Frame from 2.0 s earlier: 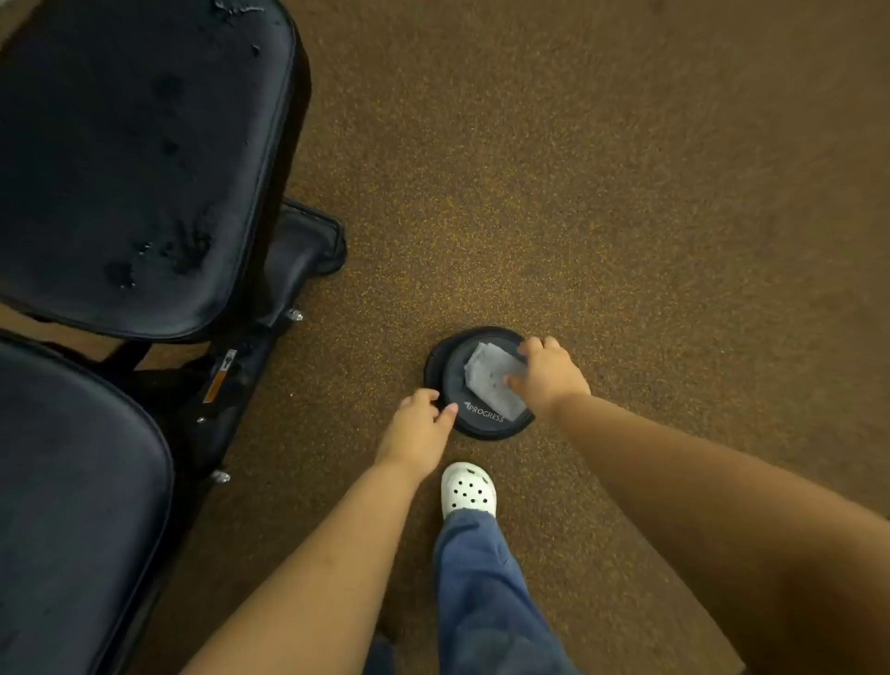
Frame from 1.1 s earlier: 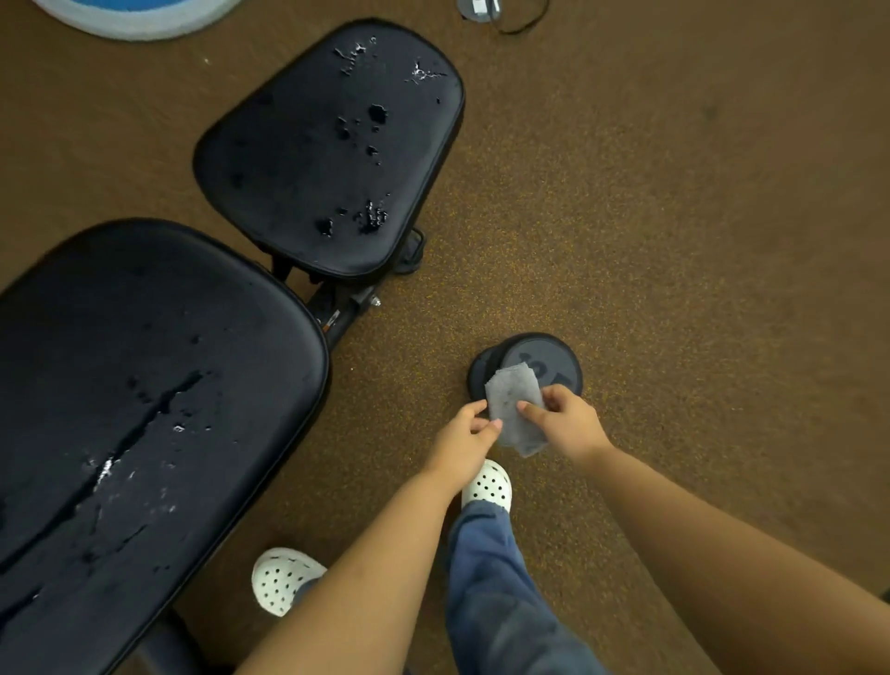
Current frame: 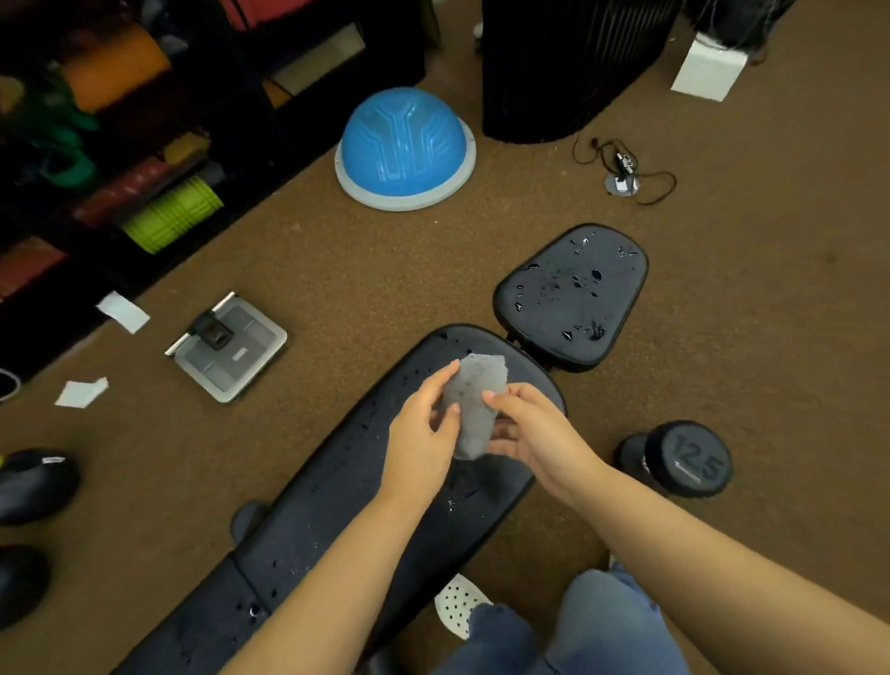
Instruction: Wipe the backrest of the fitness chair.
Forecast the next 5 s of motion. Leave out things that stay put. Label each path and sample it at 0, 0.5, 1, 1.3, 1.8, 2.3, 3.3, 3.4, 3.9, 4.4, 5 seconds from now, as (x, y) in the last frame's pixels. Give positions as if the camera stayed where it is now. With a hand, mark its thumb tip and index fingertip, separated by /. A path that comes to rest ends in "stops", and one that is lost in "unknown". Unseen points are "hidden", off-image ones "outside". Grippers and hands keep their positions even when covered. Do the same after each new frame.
small gray towel: (474, 402) (474, 386) (513, 291) (522, 288) (519, 280) (552, 245) (605, 315) (584, 327) (527, 275) (571, 241) (593, 248)
left hand: (458, 405)/(459, 359) (484, 402)/(469, 356) (519, 294)/(500, 276) (528, 292)/(508, 279) (537, 285)/(507, 270) (562, 245)/(543, 235) (611, 324)/(604, 306) (590, 337)/(580, 320) (536, 275)/(514, 268) (577, 246)/(572, 228) (600, 258)/(600, 241)
right hand: (483, 393)/(480, 396) (489, 370)/(471, 388) (582, 292)/(577, 298) (614, 284)/(610, 282) (642, 244)/(651, 237) (642, 237)/(634, 241) (647, 232)/(625, 241) (645, 232)/(623, 242) (646, 238)/(626, 243) (644, 238)/(633, 238) (629, 259)/(645, 252)

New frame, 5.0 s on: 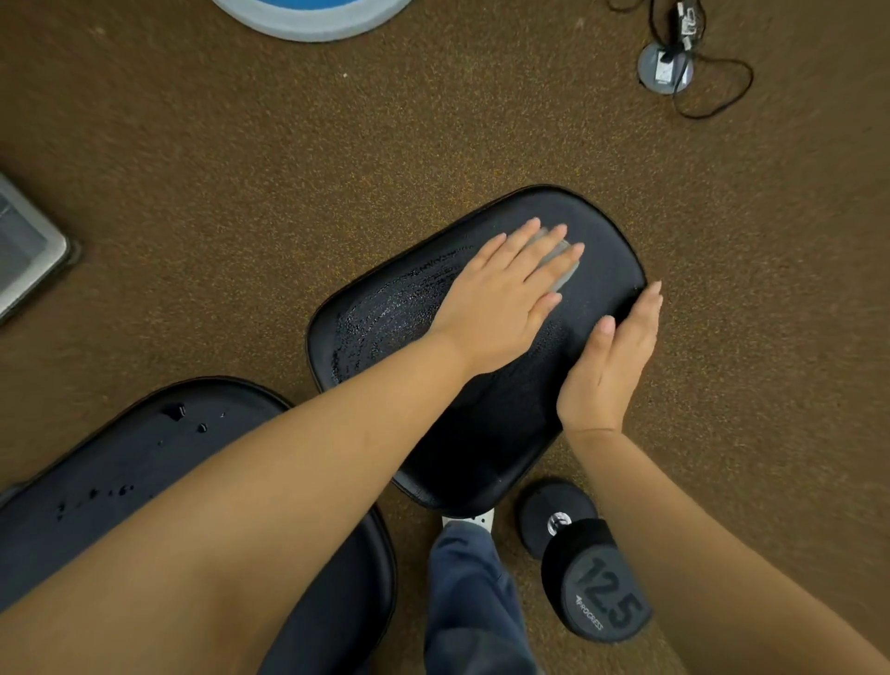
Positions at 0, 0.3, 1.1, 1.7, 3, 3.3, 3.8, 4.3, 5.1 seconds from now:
small gray towel: (547, 262) (448, 353) (564, 225) (446, 409) (361, 297) (363, 305) (362, 318) (357, 311) (487, 389)
left hand: (552, 292)/(567, 245) (452, 383)/(464, 332) (571, 257)/(585, 209) (461, 438)/(457, 382) (386, 308)/(360, 251) (387, 321)/(362, 260) (393, 333)/(355, 276) (379, 303)/(327, 284) (515, 388)/(466, 367)
right hand: (610, 316)/(652, 291) (562, 387)/(612, 361) (559, 384)/(610, 357) (560, 387)/(610, 357) (585, 342)/(630, 317) (596, 302)/(631, 280) (554, 232)/(568, 192) (549, 199)/(521, 177) (552, 201)/(523, 177)

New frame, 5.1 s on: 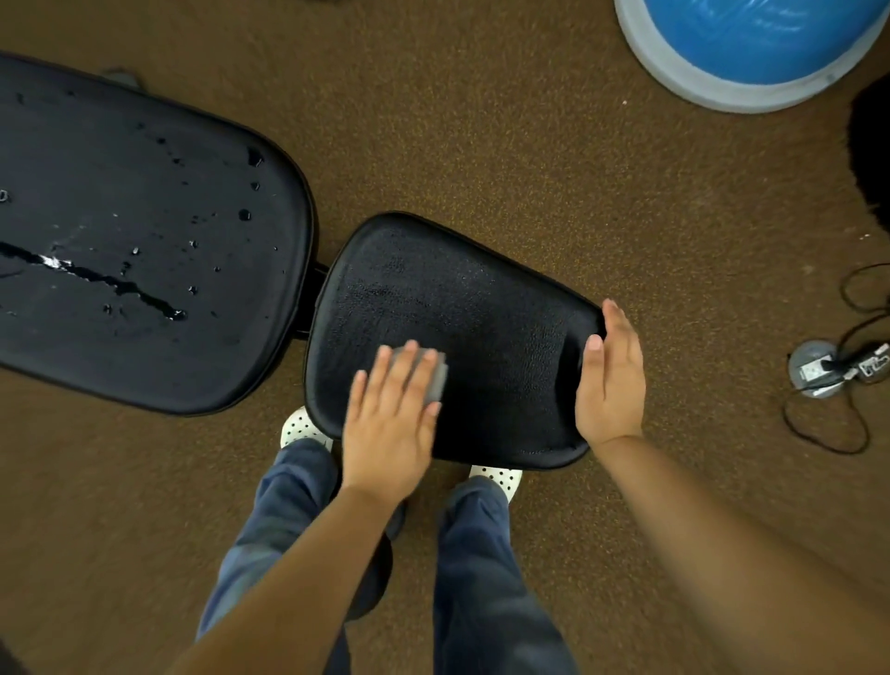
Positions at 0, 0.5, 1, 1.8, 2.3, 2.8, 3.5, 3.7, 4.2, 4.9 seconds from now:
small gray towel: (417, 379) (401, 271) (519, 342) (375, 276) (541, 301) (553, 433) (360, 311) (388, 248) (542, 310) (382, 407)
left hand: (431, 398)/(425, 352) (416, 286)/(413, 243) (534, 369)/(536, 324) (397, 288)/(381, 248) (555, 325)/(559, 283) (555, 465)/(569, 421) (373, 311)/(357, 272) (405, 259)/(393, 219) (554, 337)/(556, 291) (393, 427)/(396, 384)
right hand: (596, 335)/(606, 301) (599, 336)/(610, 301) (594, 340)/(606, 301) (598, 340)/(608, 303) (628, 336)/(606, 305) (626, 338)/(603, 306) (614, 337)/(607, 304) (613, 337)/(608, 305) (612, 342)/(614, 306) (604, 360)/(617, 321)

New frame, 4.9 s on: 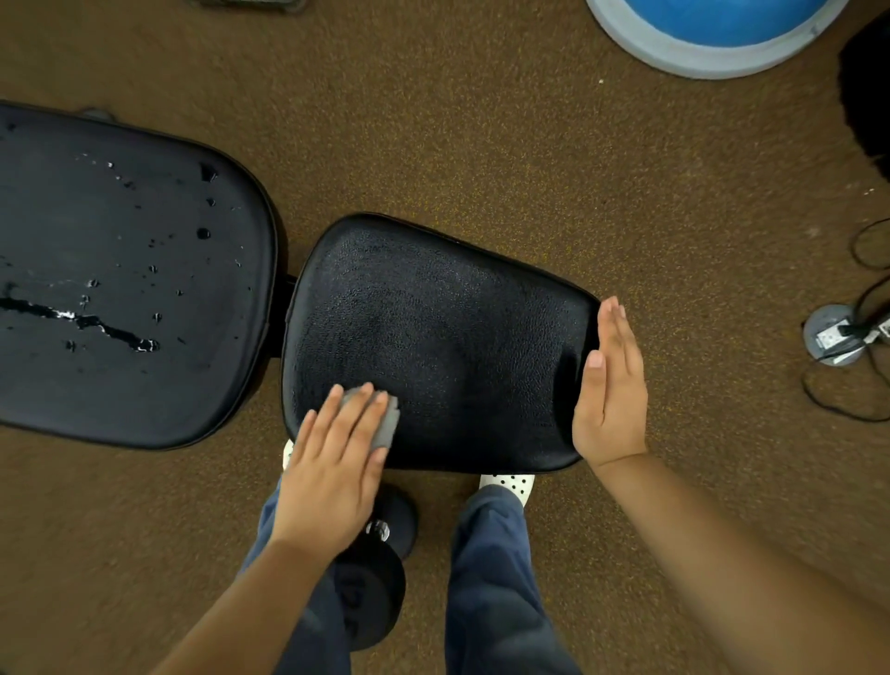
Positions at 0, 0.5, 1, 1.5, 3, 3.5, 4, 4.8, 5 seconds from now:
small gray towel: (366, 422) (359, 272) (413, 252) (331, 227) (373, 230) (461, 257) (589, 318) (365, 230) (415, 246)
left hand: (379, 442)/(379, 395) (376, 284)/(366, 242) (333, 236)/(322, 187) (320, 263)/(314, 228) (339, 261)/(316, 217) (342, 261)/(320, 216) (341, 261)/(319, 216) (330, 258)/(318, 216) (332, 258)/(318, 212)
right hand: (597, 348)/(608, 304) (570, 346)/(573, 304) (395, 261)/(421, 211) (329, 241)/(320, 203) (363, 253)/(353, 207) (457, 282)/(451, 235) (572, 340)/(580, 292) (347, 263)/(347, 216) (397, 278)/(401, 226)

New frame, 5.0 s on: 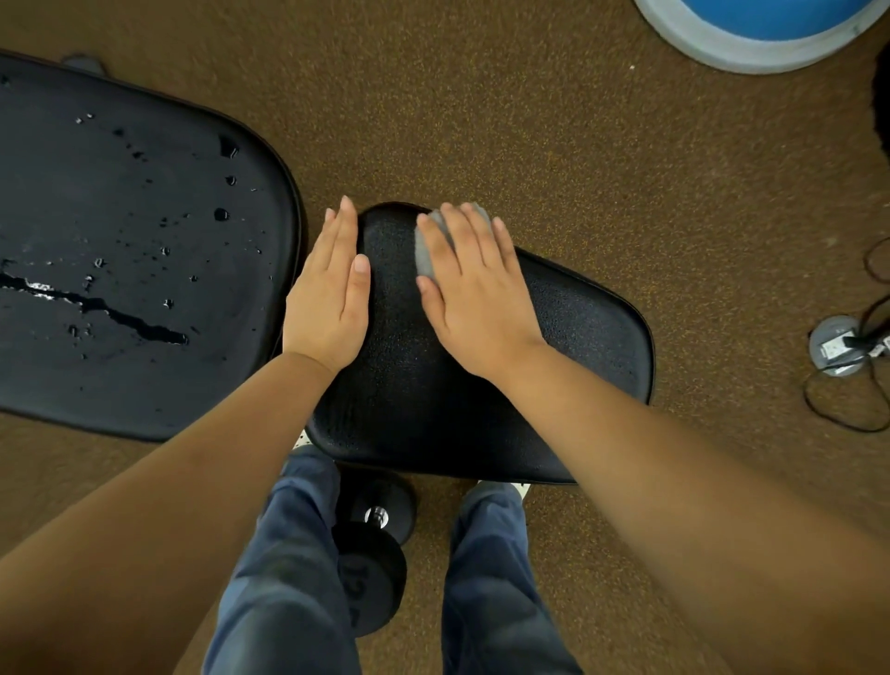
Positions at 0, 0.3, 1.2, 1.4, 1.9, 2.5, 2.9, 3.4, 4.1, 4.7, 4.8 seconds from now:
small gray towel: (449, 242) (566, 301) (446, 234) (401, 217) (552, 295) (608, 337) (458, 262) (454, 255) (607, 423) (417, 384) (408, 381)
right hand: (428, 276)/(434, 220) (541, 328)/(553, 272) (425, 271)/(426, 211) (379, 256)/(380, 198) (530, 326)/(535, 270) (579, 366)/(588, 309) (435, 305)/(437, 244) (436, 298)/(437, 239) (585, 459)/(576, 402) (371, 403)/(405, 351) (362, 388)/(403, 345)

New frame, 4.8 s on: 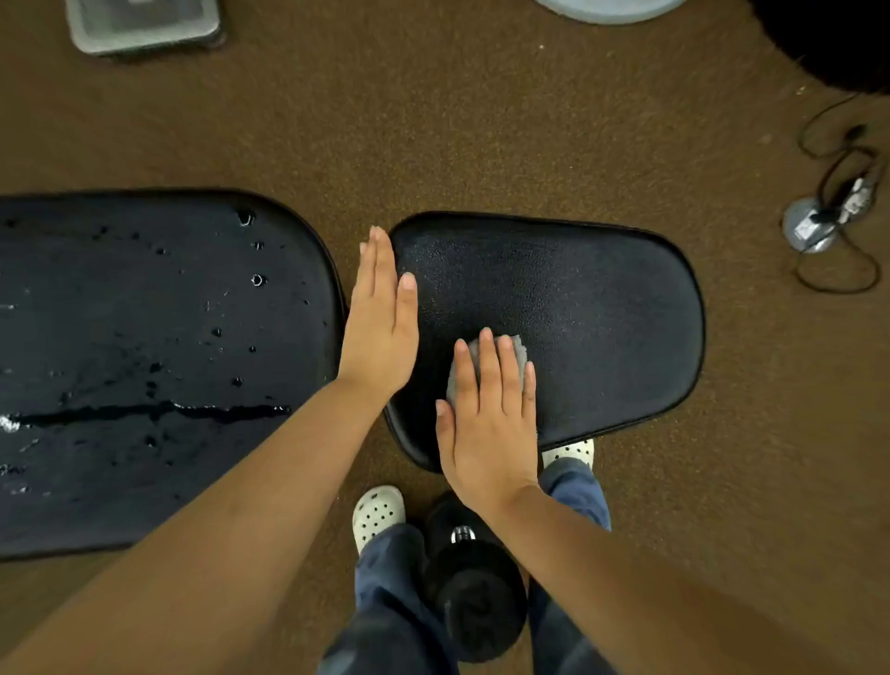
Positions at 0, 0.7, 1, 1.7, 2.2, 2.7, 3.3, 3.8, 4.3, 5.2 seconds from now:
small gray towel: (487, 373) (409, 228) (409, 311) (578, 418) (653, 366) (483, 442) (643, 407) (647, 402) (497, 441) (655, 356)
left hand: (407, 271)/(379, 228) (335, 399)/(334, 347) stops
right hand: (447, 395)/(469, 342) (370, 254)/(387, 206) (374, 344)/(383, 296) (542, 424)/(572, 381) (613, 350)/(663, 324) (451, 423)/(502, 416) (635, 378)/(686, 409) (631, 382)/(676, 395) (464, 420)/(515, 424) (615, 330)/(669, 319)

